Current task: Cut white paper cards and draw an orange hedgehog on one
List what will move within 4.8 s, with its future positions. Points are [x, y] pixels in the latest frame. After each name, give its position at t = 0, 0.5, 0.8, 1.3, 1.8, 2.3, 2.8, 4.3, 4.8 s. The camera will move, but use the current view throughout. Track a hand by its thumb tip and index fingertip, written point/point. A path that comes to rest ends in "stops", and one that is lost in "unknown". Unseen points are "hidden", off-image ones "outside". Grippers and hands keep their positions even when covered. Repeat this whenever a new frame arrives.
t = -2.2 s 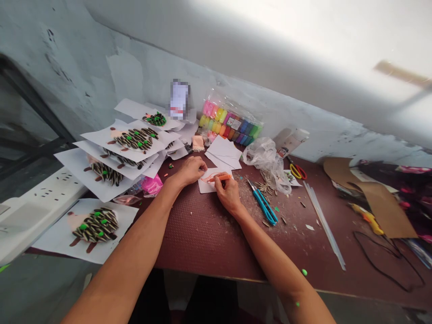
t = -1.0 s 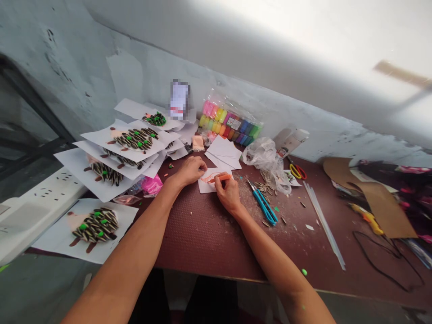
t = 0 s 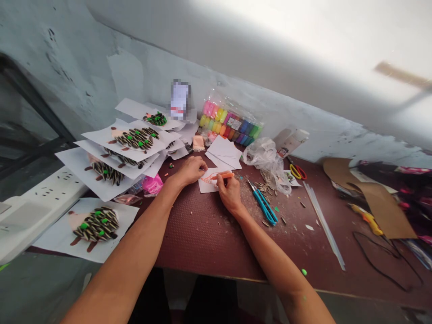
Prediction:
orange marker pen: [222, 176] [221, 176] [221, 176] [222, 176] [222, 177] [227, 176] [237, 174] [224, 178] [223, 178]
right hand: [218, 174]/[214, 179] [218, 175]/[215, 179] [217, 176]/[214, 179] [218, 175]/[215, 180] [218, 176]/[215, 180] [222, 174]/[217, 180] [233, 171]/[228, 169] [220, 175]/[215, 180] [218, 175]/[215, 182]

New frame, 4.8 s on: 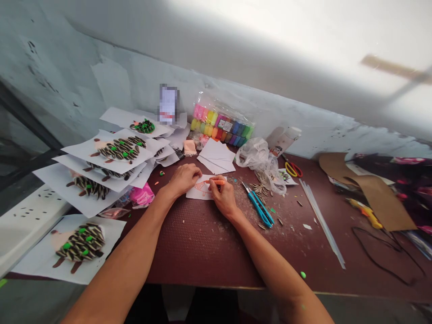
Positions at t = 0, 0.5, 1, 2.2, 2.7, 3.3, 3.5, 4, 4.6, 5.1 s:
right hand: [210, 179]/[207, 187] [212, 179]/[208, 185] [212, 179]/[207, 184] [213, 179]/[210, 182] [214, 179]/[210, 183] [214, 179]/[210, 184] [214, 179]/[210, 185] [219, 177]/[215, 181] [216, 178]/[213, 183] [215, 178]/[213, 183]

